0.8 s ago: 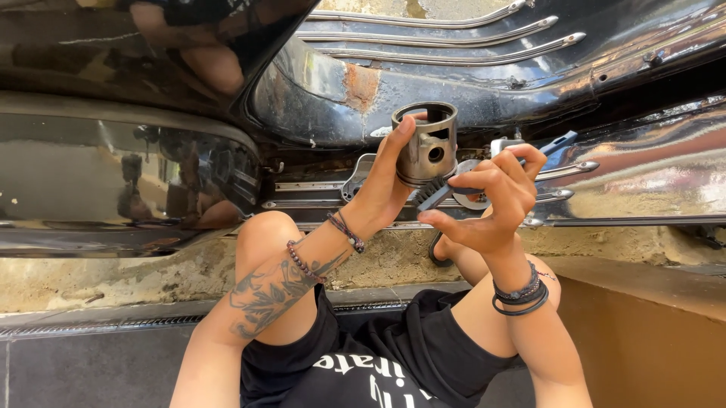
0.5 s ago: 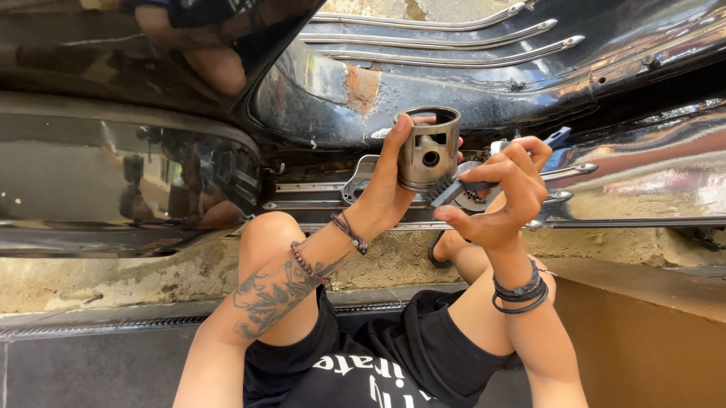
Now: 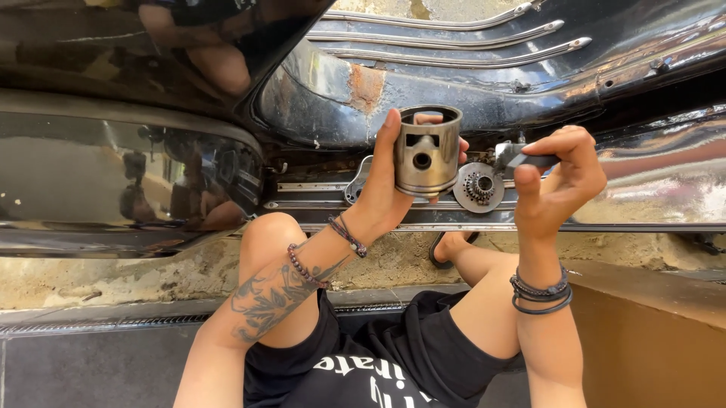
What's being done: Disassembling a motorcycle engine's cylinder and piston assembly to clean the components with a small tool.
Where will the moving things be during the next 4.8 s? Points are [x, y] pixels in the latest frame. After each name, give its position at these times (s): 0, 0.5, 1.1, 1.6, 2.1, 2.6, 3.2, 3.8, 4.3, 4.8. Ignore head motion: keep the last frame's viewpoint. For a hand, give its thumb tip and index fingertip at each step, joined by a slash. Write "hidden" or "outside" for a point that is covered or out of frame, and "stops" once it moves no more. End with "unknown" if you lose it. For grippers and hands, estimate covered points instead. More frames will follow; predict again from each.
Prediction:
metal engine piston: [428, 150] [433, 149] [446, 153] [456, 157] [450, 142] [444, 143] [439, 143] [449, 159] [438, 148] [445, 177]
small blue-handled cleaning brush: [535, 159] [525, 161] [521, 184] [519, 193] [535, 184] [555, 177] [533, 182] [550, 183] [529, 174] [515, 151]
left hand: [398, 112]/[450, 125] [410, 135]/[440, 122] [431, 154]/[448, 129] [447, 160]/[455, 131] [453, 166]/[441, 109] [452, 164]/[451, 101] [446, 164]/[443, 118] [457, 175]/[462, 132] [426, 132]/[433, 106] [445, 208]/[441, 151]
right hand: [516, 173]/[526, 156] [467, 194]/[499, 169] [438, 235]/[480, 198] [432, 248]/[471, 202] [437, 222]/[482, 192] [444, 208]/[498, 185] [427, 219]/[476, 192] [451, 221]/[500, 193] [439, 214]/[480, 190] [485, 170]/[511, 129]

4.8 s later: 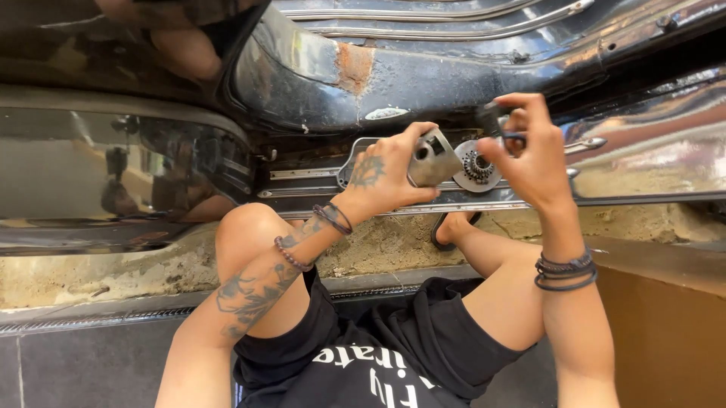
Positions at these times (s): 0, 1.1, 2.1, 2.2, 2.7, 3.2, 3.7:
metal engine piston: [432, 159] hidden hidden hidden [368, 164] hidden hidden
small blue-handled cleaning brush: [504, 127] [514, 195] [517, 198] [518, 198] [459, 178] [469, 166] [508, 196]
left hand: [435, 191]/[429, 131] [379, 172]/[384, 148] [379, 172]/[382, 156] [384, 167]/[389, 153] [433, 177]/[440, 166] [402, 159]/[404, 162] [401, 150]/[400, 153]
right hand: [473, 149]/[500, 104] [487, 192]/[494, 185] [494, 192]/[494, 187] [493, 194]/[494, 187] [446, 187]/[450, 180] [455, 176]/[460, 169] [481, 192]/[480, 182]

